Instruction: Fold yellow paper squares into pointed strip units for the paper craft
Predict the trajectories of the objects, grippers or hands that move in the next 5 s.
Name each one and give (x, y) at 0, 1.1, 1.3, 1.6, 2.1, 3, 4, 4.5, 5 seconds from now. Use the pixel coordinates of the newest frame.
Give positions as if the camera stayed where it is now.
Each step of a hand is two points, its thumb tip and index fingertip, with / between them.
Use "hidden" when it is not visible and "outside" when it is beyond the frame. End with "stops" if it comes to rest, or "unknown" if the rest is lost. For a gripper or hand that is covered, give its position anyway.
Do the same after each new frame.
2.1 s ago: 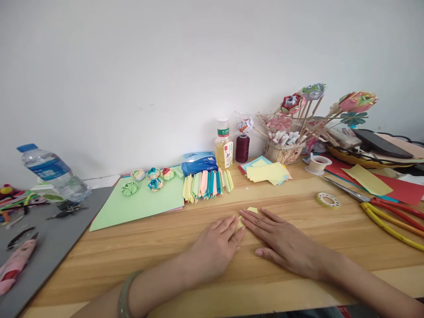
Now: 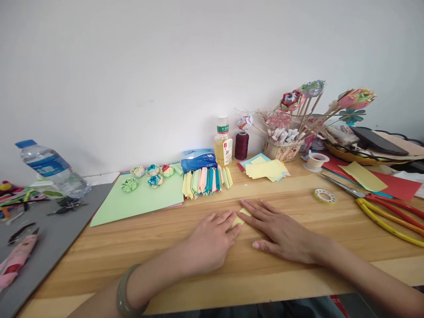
yellow paper strip: (239, 219) (243, 213) (242, 213) (240, 214) (239, 215) (244, 212) (244, 210) (234, 208) (238, 205)
left hand: (230, 241)/(241, 227) (237, 221)/(238, 224) (235, 217)/(238, 222) (231, 213)/(234, 216) (231, 216)/(231, 218) (235, 232)/(247, 219) (236, 223)/(246, 217) (232, 209)/(233, 215) (236, 207)/(230, 213)
right hand: (253, 247)/(236, 212) (253, 213)/(247, 217) (249, 207)/(246, 214) (249, 206)/(245, 208) (248, 207)/(246, 208) (247, 207)/(245, 208) (247, 209)/(244, 207) (236, 211)/(236, 215) (246, 203)/(253, 213)

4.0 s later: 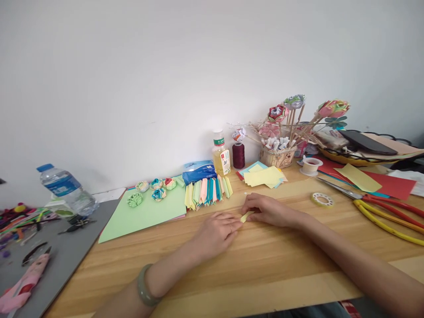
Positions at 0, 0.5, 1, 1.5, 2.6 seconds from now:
yellow paper strip: (244, 218) (234, 217) (237, 214) (238, 212) (226, 185)
left hand: (237, 232)/(246, 226) (232, 219)/(233, 224) (235, 215)/(231, 222) (232, 213)/(232, 216) (228, 221)/(235, 222)
right hand: (246, 217)/(243, 215) (236, 220)/(236, 224) (244, 211)/(252, 221) (247, 210)/(246, 217) (215, 140)/(217, 129)

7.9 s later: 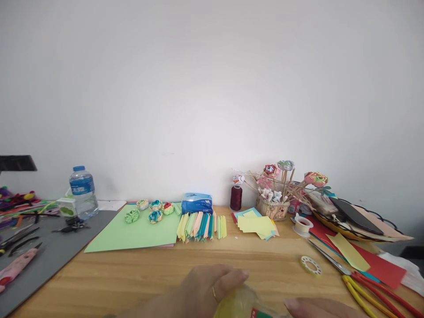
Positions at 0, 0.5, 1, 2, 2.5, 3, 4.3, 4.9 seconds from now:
tea bottle with green and white label: (237, 307) (242, 300) (245, 303) (218, 192) stops
yellow paper rectangle: (256, 224) (256, 224) (256, 224) (256, 224) (256, 224) (248, 223) (230, 276) (235, 280)
left hand: outside/(246, 277) outside/(236, 264) outside/(241, 266) unknown

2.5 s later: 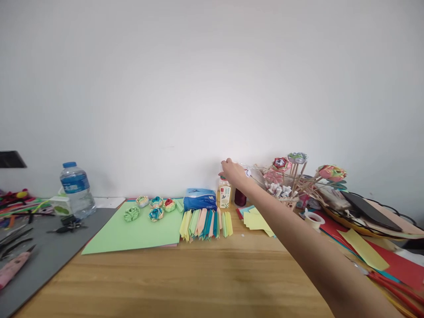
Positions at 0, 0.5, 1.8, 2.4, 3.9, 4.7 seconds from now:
yellow paper rectangle: (256, 219) (256, 221) (240, 280) (245, 284) (248, 293) (247, 290)

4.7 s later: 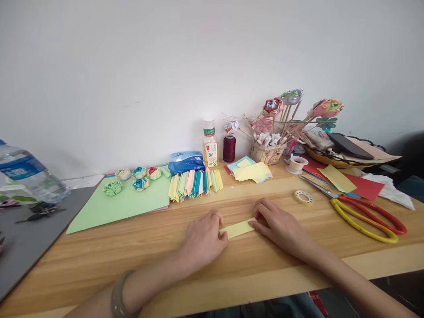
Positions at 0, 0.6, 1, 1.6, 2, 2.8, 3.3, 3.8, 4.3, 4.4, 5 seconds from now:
yellow paper rectangle: (238, 229) (238, 225) (232, 209) (234, 210) (236, 211) (236, 212) (237, 213) (238, 213) (239, 222) (239, 222) (243, 220)
left hand: (220, 232)/(221, 231) (229, 228)/(226, 229) (220, 211)/(218, 213) (220, 214)/(218, 212) (219, 214)/(218, 214) (215, 213)/(216, 215) (215, 213)/(216, 215) (220, 215)/(220, 218) (221, 226)/(224, 234) (222, 226)/(223, 234) (232, 229)/(235, 227)
right hand: (254, 220)/(258, 222) (251, 215)/(255, 221) (245, 203)/(245, 196) (251, 204)/(247, 198) (253, 204)/(250, 204) (254, 208)/(251, 201) (256, 209)/(252, 204) (257, 206)/(258, 211) (257, 215)/(255, 224) (256, 215)/(254, 225) (272, 220)/(253, 227)

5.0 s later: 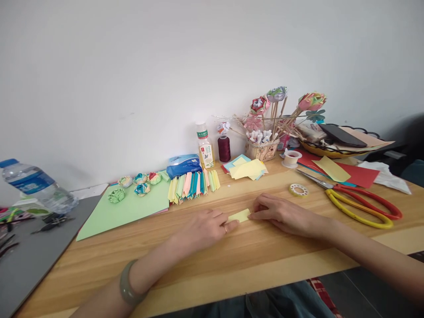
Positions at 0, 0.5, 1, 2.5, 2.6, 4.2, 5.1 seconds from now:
yellow paper rectangle: (238, 216) (238, 217) (232, 218) (234, 219) (229, 221) (233, 212) (232, 213)
left hand: (228, 226)/(232, 224) (232, 226)/(232, 224) (231, 227)/(234, 222) (203, 235)/(222, 230) (202, 234)/(221, 231) (227, 227)/(237, 216) (224, 228)/(228, 226)
right hand: (266, 214)/(249, 222) (266, 215)/(248, 218) (253, 234)/(235, 219) (229, 260)/(218, 228) (246, 242)/(232, 219) (230, 220)/(237, 221) (243, 221)/(242, 229)

